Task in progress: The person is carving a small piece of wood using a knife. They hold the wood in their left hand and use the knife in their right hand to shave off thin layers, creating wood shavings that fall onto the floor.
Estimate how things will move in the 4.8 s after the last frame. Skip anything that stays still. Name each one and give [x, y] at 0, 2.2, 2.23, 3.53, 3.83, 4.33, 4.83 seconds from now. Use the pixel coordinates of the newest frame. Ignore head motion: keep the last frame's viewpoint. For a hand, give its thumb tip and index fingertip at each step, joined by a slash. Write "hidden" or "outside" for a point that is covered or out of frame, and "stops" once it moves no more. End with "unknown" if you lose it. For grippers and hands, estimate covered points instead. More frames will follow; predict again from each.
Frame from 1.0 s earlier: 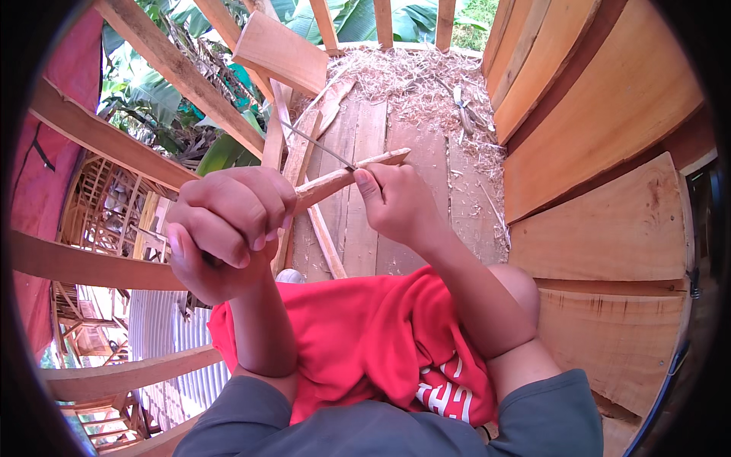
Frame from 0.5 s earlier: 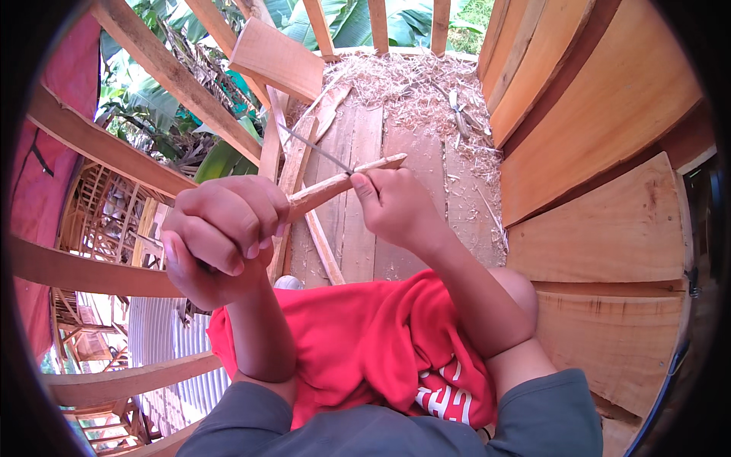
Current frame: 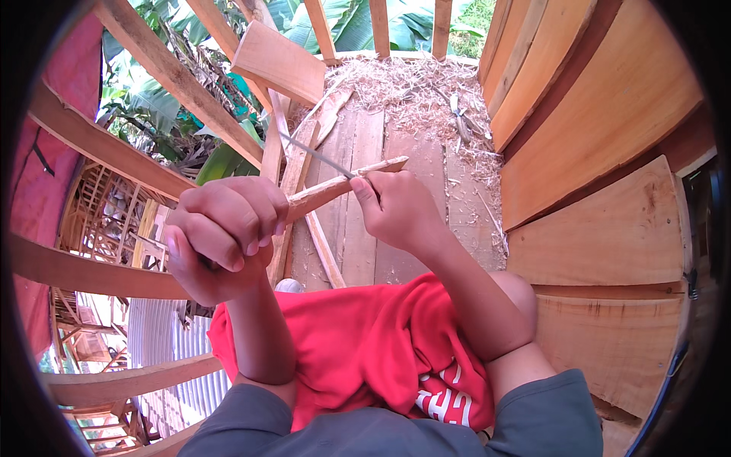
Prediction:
tapered wooden stick: [311, 198] [322, 198] [319, 196] [234, 238] [234, 237] [257, 231] [261, 221]
small carving knife: [329, 161] [381, 149] [368, 146] [310, 174] [287, 178] [315, 166] [321, 161]
left hand: [166, 228]/[232, 268] [230, 216]/[296, 251] [229, 219]/[295, 253] [146, 242]/[220, 274] [137, 232]/[202, 268] [143, 237]/[220, 265] [144, 229]/[224, 260]
right hand: [359, 179]/[371, 198] [396, 166]/[405, 189] [389, 169]/[400, 192] [340, 191]/[355, 213] [326, 196]/[340, 215] [330, 186]/[342, 204] [335, 183]/[346, 200]

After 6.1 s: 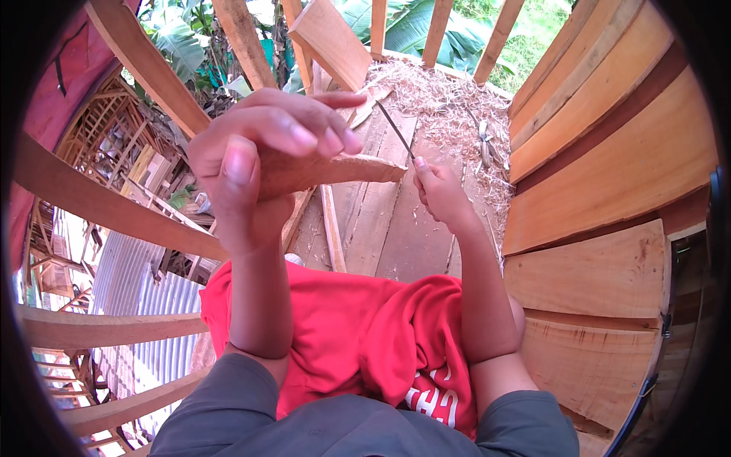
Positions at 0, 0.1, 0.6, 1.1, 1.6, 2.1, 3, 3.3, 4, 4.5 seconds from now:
tapered wooden stick: [320, 170] [330, 155] [337, 162] [348, 160] [348, 159] [355, 152] [362, 148] [361, 151] [348, 156] [359, 160]
small carving knife: [404, 143] [406, 142] [383, 140] [384, 144] [370, 150] [398, 152] [389, 149] [393, 148] [396, 157] [374, 153]
left hand: [214, 138]/[309, 143] [212, 112]/[325, 104] [213, 122]/[303, 146] [215, 118]/[300, 143] [220, 127]/[304, 153] [218, 116]/[294, 140] [218, 121]/[293, 154] [217, 119]/[288, 149] [212, 125]/[281, 178] [228, 142]/[296, 212]
right hand: [421, 162]/[420, 192] [419, 162]/[418, 192] [393, 169]/[392, 193] [396, 173]/[400, 201] [397, 174]/[398, 200] [404, 171]/[406, 198] [400, 173]/[404, 201] [402, 170]/[409, 200] [407, 173]/[415, 201] [399, 175]/[406, 202]

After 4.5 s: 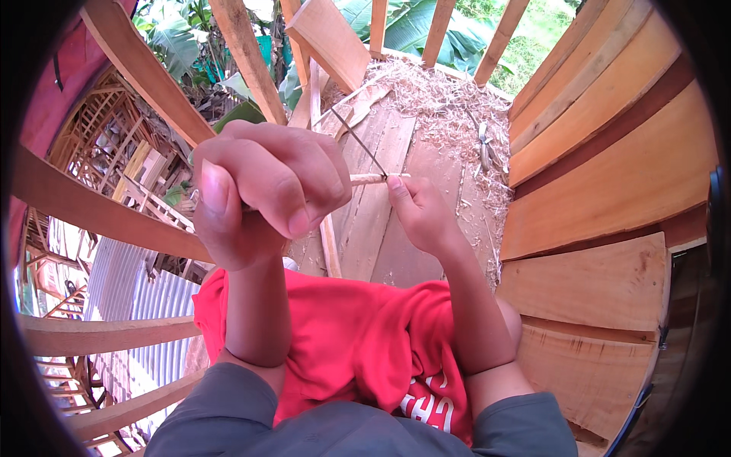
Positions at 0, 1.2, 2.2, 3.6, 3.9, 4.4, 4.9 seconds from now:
tapered wooden stick: [355, 179] [352, 176] [353, 168] [328, 157] [317, 167] [339, 168] [337, 167]
small carving knife: [370, 155] [400, 164] [390, 145] [416, 135] [379, 155] [397, 157] [401, 148]
left hand: [203, 159]/[283, 239] [191, 147]/[273, 221] [185, 129]/[268, 163] [222, 105]/[282, 146] [194, 106]/[260, 154] [226, 100]/[293, 158] [211, 109]/[279, 169]
right hand: [396, 179]/[403, 207] [406, 178]/[409, 208] [396, 173]/[395, 198] [419, 164]/[418, 191] [408, 171]/[408, 194] [420, 178]/[419, 201] [412, 175]/[414, 201]

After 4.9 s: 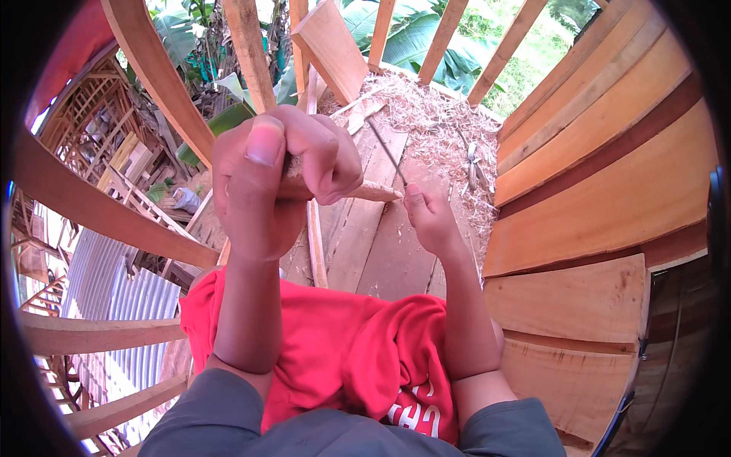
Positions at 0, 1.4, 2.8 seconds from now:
tapered wooden stick: [363, 190] [347, 191] [213, 168]
small carving knife: [395, 165] [391, 195] [443, 210]
left hand: [244, 117]/[302, 185] [232, 165]/[265, 232] [75, 193]/[91, 189]
right hand: [404, 191]/[404, 216] [406, 203]/[405, 224] [447, 233]/[454, 226]

